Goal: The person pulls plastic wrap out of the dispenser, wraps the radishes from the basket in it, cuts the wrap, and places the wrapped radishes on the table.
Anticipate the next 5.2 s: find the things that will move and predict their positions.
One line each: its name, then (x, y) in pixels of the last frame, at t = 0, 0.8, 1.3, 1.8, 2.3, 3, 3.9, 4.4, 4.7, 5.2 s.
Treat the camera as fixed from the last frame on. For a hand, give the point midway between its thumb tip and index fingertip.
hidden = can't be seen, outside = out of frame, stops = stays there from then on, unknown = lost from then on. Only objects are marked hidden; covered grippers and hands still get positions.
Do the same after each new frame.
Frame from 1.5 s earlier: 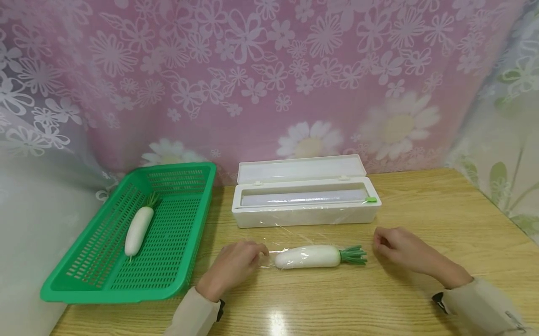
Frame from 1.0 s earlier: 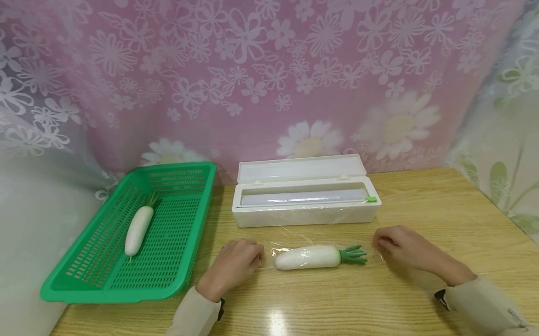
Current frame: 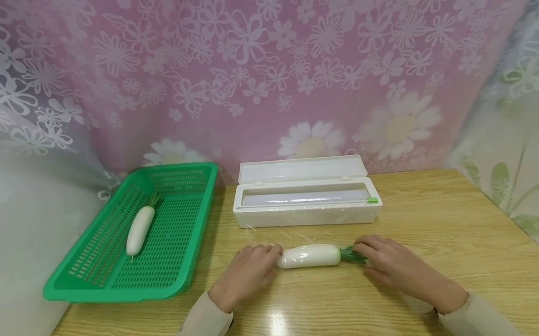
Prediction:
white radish with green stalks: (318, 256) (317, 249) (315, 243) (314, 241) (313, 238) (312, 231) (311, 231) (321, 232) stops
sheet of clear plastic wrap: (316, 243) (314, 239) (313, 236) (312, 235) (310, 232) (310, 226) (310, 226) (280, 229) stops
left hand: (283, 259) (278, 253) (278, 246) (279, 248) (274, 241) (275, 232) (279, 231) (284, 222) (295, 216) (319, 210)
right hand: (362, 261) (360, 245) (361, 240) (356, 240) (355, 236) (354, 228) (360, 223) (377, 202) (373, 200) (371, 195)

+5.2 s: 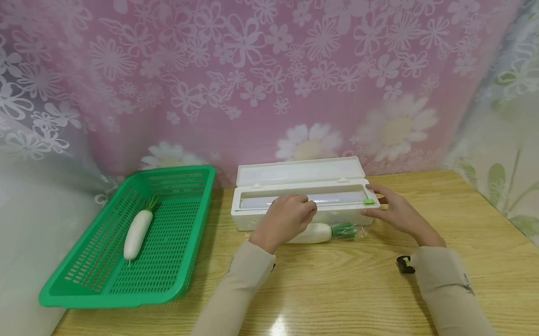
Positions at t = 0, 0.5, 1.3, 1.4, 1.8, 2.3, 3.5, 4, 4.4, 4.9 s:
small green slide cutter: (369, 202) (369, 202) (369, 202) (369, 202) (374, 202) hidden (368, 201) (368, 202) (366, 201) (342, 203)
left hand: (317, 212) (329, 207) (368, 207) (367, 208) (376, 199) (383, 201) (371, 198) (374, 203) (369, 203) (345, 204)

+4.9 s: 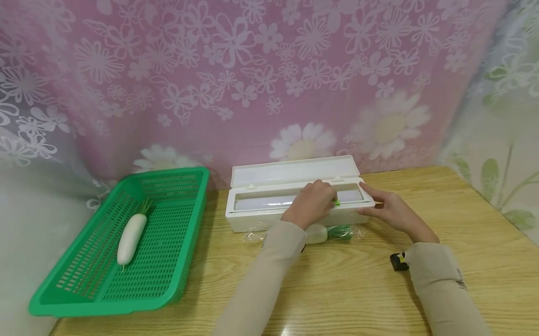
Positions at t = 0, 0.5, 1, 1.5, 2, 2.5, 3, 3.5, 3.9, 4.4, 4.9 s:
white radish with green stalks: (313, 234) (313, 234) (313, 234) (313, 234) (313, 234) (313, 234) (313, 234) (313, 234) (313, 234) (307, 236) (311, 248)
sheet of clear plastic wrap: (315, 230) (315, 230) (315, 230) (315, 230) (315, 230) (315, 230) (301, 226) (301, 226) (301, 226) (301, 226) (299, 235)
small green slide cutter: (337, 203) (286, 207) (240, 210) (236, 209) hidden hidden hidden hidden hidden hidden hidden
left hand: (340, 203) (291, 208) (245, 210) (247, 207) (243, 208) (254, 210) stops
right hand: (364, 196) (364, 195) (364, 196) (364, 196) (364, 196) (370, 196) (357, 206) (357, 211) (361, 210) (361, 206) (358, 206)

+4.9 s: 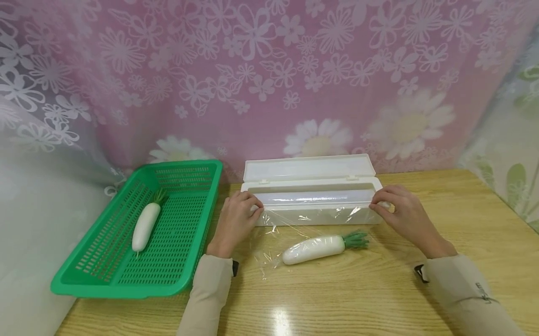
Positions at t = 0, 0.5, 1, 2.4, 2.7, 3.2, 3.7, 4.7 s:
white radish with green stalks: (323, 247) (324, 249) (324, 249) (324, 249) (324, 249) (323, 249) (318, 236) (316, 229)
sheet of clear plastic wrap: (315, 233) (317, 237) (318, 241) (326, 258) (325, 257) (323, 252) (317, 237) (316, 230)
left hand: (268, 209) (268, 216) (266, 227) (280, 288) (280, 287) (270, 273) (268, 249) (277, 238)
right hand: (375, 207) (380, 211) (387, 215) (394, 256) (388, 260) (383, 253) (373, 238) (369, 231)

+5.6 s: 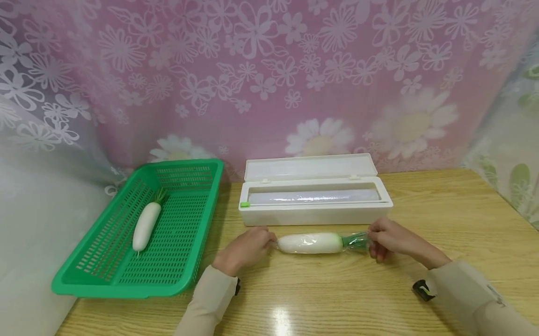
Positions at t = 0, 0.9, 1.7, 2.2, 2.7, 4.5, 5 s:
white radish with green stalks: (320, 244) (321, 243) (321, 242) (340, 239) (371, 232) (421, 220) (422, 222)
sheet of clear plastic wrap: (320, 244) (321, 243) (321, 242) (340, 239) (371, 232) (421, 221) (422, 224)
left hand: (280, 245) (280, 240) (296, 245) (313, 244) (345, 245) (436, 243) (442, 246)
right hand: (373, 241) (370, 239) (371, 237) (390, 227) (417, 210) (422, 181) (422, 186)

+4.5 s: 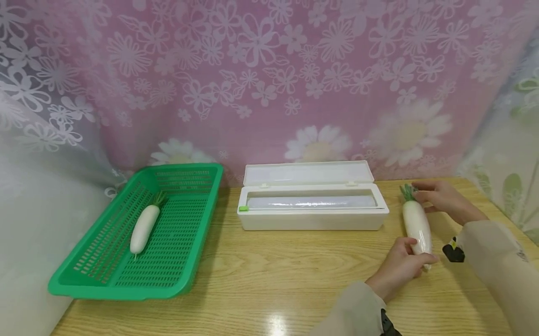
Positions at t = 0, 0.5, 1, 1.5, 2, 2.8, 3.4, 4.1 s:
white radish with green stalks: (416, 224) (417, 227) (417, 227) (420, 236) stops
sheet of clear plastic wrap: (416, 226) (417, 229) (417, 229) (420, 236) stops
left hand: (431, 248) (437, 251) (435, 255) (402, 242) (334, 216) (279, 204) (266, 204) (266, 205)
right hand: (418, 188) (417, 192) (420, 194) (422, 187) (407, 188) (382, 195) (372, 201) (364, 202)

